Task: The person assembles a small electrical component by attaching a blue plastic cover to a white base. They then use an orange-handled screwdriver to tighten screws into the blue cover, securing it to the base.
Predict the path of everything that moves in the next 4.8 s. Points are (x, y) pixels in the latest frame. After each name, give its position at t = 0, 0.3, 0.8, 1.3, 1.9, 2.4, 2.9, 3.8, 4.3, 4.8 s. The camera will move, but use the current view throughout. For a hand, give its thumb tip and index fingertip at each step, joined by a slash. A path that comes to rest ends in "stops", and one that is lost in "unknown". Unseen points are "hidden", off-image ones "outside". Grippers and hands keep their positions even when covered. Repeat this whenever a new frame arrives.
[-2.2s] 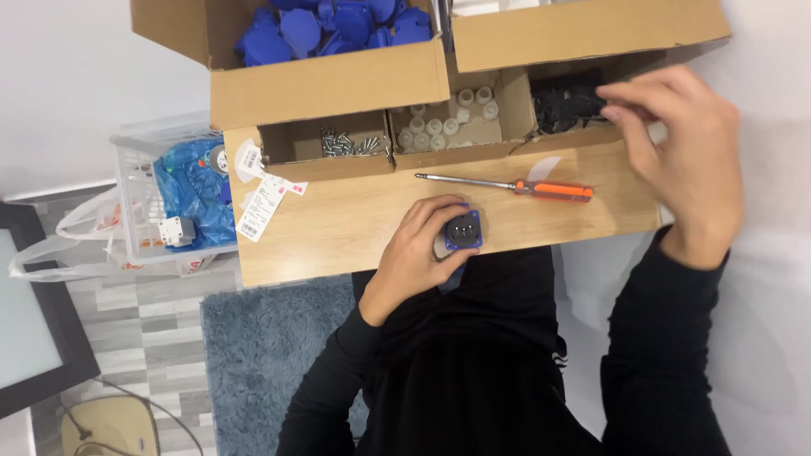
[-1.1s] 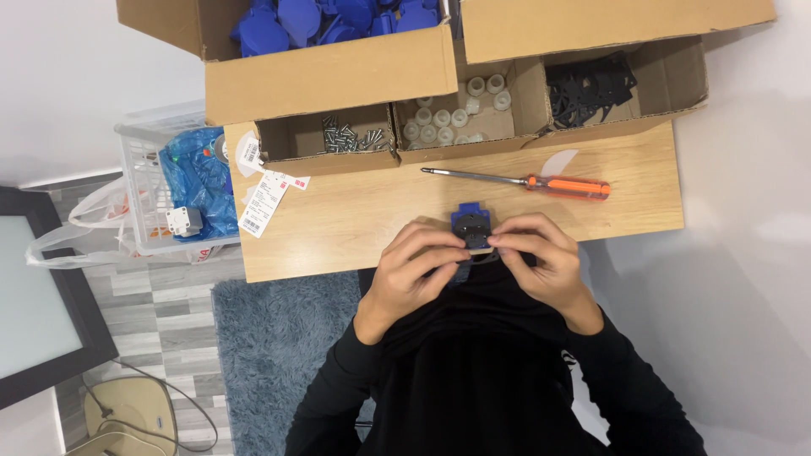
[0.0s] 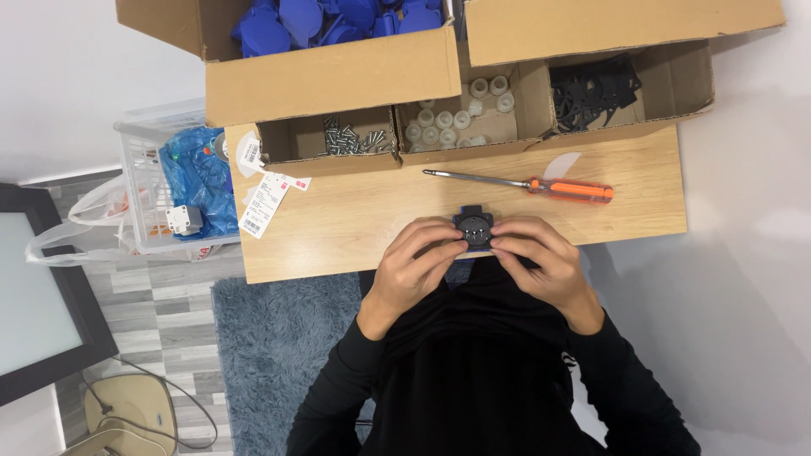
left hand: (463, 243)/(468, 244) (464, 243)/(470, 240) (465, 243)/(471, 238) (462, 245)/(466, 243) (456, 250)/(463, 253) (485, 320)/(492, 317) (527, 422)/(545, 415) (564, 431)/(562, 424) (558, 441)/(587, 415) (490, 285)/(471, 235)
right hand: (492, 242)/(490, 242) (493, 242)/(491, 240) (492, 239)/(490, 238) (491, 239)/(486, 238) (493, 245)/(484, 245) (508, 237)/(505, 230) (572, 145)/(569, 143) outside unknown

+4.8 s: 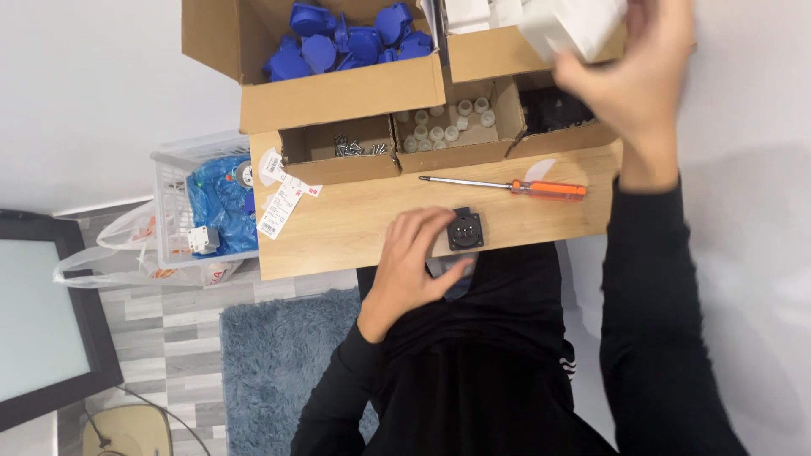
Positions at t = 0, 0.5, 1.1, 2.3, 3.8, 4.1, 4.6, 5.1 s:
blue socket cover: (465, 231) (458, 232) (421, 227) (466, 222) (464, 210) (466, 222) (466, 215) (468, 213)
black rubber gasket: (465, 231) (458, 234) (422, 233) hidden hidden hidden hidden hidden
white plastic base box: (570, 25) (549, 228) (493, 228) (465, 230) (462, 222) (464, 236) (464, 224) (465, 224)
left hand: (471, 260)/(453, 217) (472, 252)/(454, 206) (442, 246)/(419, 195) (478, 243)/(479, 212) (481, 243)/(478, 205) (502, 194)/(489, 133) (528, 134)/(467, 124) (523, 149)/(478, 118)
right hand: (565, 45)/outside (522, 262)/(570, 200) (477, 255)/(511, 217) (464, 251)/(482, 197) (459, 250)/(480, 193) (461, 247)/(482, 201) (458, 246)/(478, 197) (457, 251)/(480, 195)

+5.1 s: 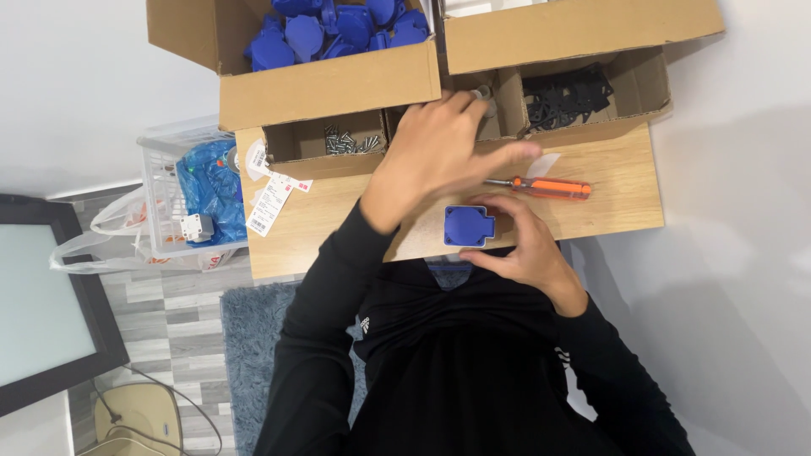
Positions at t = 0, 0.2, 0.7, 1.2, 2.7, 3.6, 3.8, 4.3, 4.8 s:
blue socket cover: (468, 225) (470, 232) (470, 232) (467, 226) (465, 245) (485, 266) (490, 265) (466, 238) (463, 235)
white plastic base box: (465, 228) (463, 229) (458, 231) (452, 233) (460, 240) (487, 237) (486, 235) (461, 240) (462, 239)
small white plastic cap: hidden (496, 125) (515, 227) (526, 217) (499, 241) hidden hidden hidden hidden
orange-handled screwdriver: (513, 184) (513, 184) (513, 184) (513, 184) (513, 184) (513, 184) (513, 184) (513, 184) (538, 192)
left hand: (530, 154)/(481, 115) (505, 225)/(501, 132) (472, 307)/(511, 223) (481, 262)/(472, 203) (476, 263)/(465, 219) (479, 261)/(484, 247) (473, 262)/(490, 255) (472, 251)/(464, 215) (469, 258)/(456, 214)
right hand: (457, 255)/(482, 198) (498, 236)/(504, 203) (514, 237)/(527, 216) (527, 228)/(535, 209) (498, 246)/(499, 234) (525, 230)/(500, 243) (525, 222)/(506, 247) (529, 201)/(539, 171) (562, 201)/(580, 198)

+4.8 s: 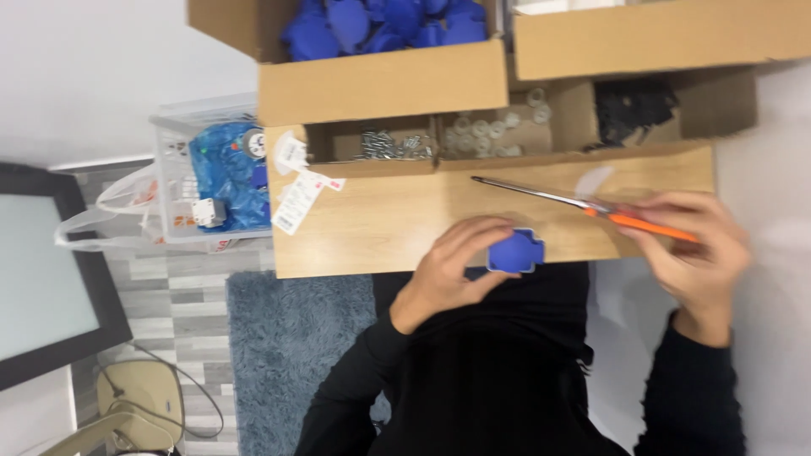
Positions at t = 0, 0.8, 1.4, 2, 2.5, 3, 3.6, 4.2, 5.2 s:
blue socket cover: (514, 252) (507, 235) (509, 235) (513, 242) (513, 242) (513, 242) (513, 242) (516, 243) (514, 252)
orange-handled screwdriver: (593, 208) (487, 134) (445, 133) (539, 162) (656, 238) (648, 255) (662, 274) (682, 277) (616, 255)
small metal screw: hidden hidden hidden (400, 138) (464, 218) (472, 244) (507, 265) (550, 269) (555, 271)
left hand: (518, 275)/(510, 230) (498, 250)/(502, 212) (500, 251)/(503, 213) (511, 273)/(495, 214) (469, 239)/(462, 204) (479, 247)/(480, 234) (504, 265)/(505, 255) (524, 282)/(520, 230) (521, 280)/(527, 234)
right hand: (619, 220)/(642, 219) (539, 162)/(563, 133) (483, 156)/(483, 156) (603, 182)/(668, 164) (751, 258)/outside (732, 270)/(796, 238) (752, 292)/(727, 245) (765, 288)/(741, 240) (620, 257)/(710, 185)

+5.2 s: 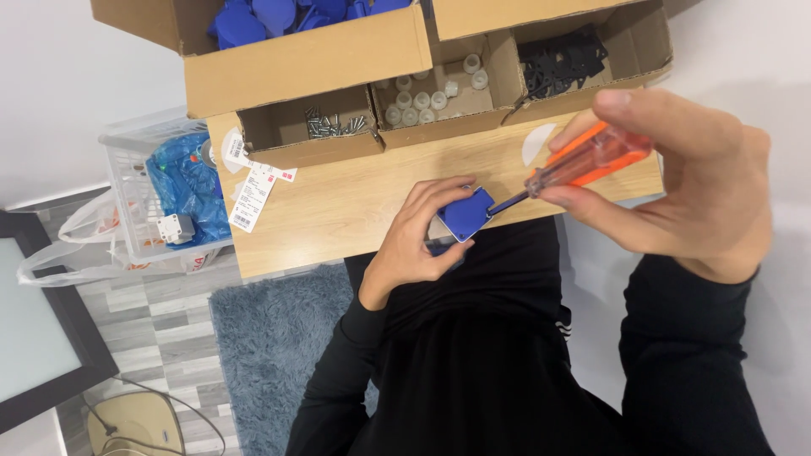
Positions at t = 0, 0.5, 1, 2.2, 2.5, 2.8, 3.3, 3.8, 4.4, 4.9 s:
right hand: (549, 193)/(607, 99) (521, 218)/(573, 127) (537, 214)/(575, 137) (518, 198)/(587, 123) (561, 213)/(589, 135) (556, 222)/(585, 149) (497, 221)/(580, 159) (558, 215)/(556, 170) (558, 222)/(585, 150) (533, 213)/(578, 160)

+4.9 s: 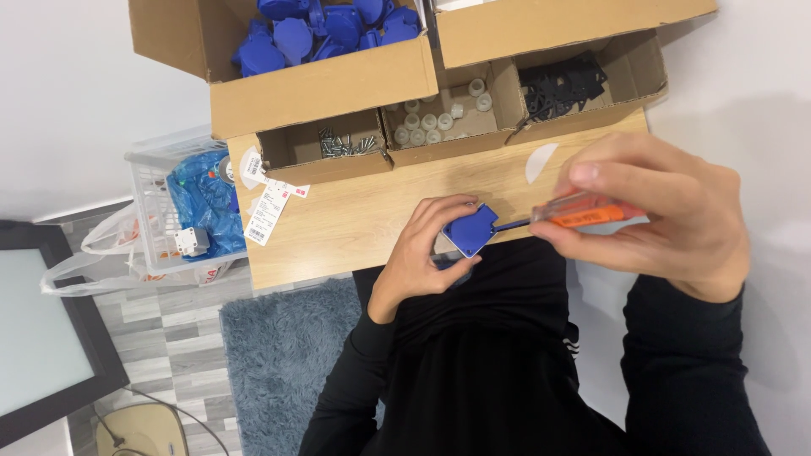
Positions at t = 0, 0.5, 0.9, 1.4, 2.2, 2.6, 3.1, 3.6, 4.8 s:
orange-handled screwdriver: (540, 217) (545, 212) (539, 215) (532, 218) (525, 223) (529, 216) (535, 196) (567, 184) (363, 122)
left hand: (482, 258)/(477, 209) (481, 257)/(477, 208) (482, 257)/(478, 209) (481, 257)/(478, 208) (482, 256)/(478, 208) (486, 259)/(477, 208) (493, 261)/(473, 207) (491, 262)/(470, 205) (471, 242)/(458, 197)
right hand: (536, 228)/(575, 178) (584, 225)/(584, 157) (540, 233)/(572, 178) (552, 235)/(551, 173) (517, 241)/(543, 197) (545, 250)/(566, 193) (513, 189)/(589, 131) (634, 184)/(657, 144) (382, 126)/(406, 109)

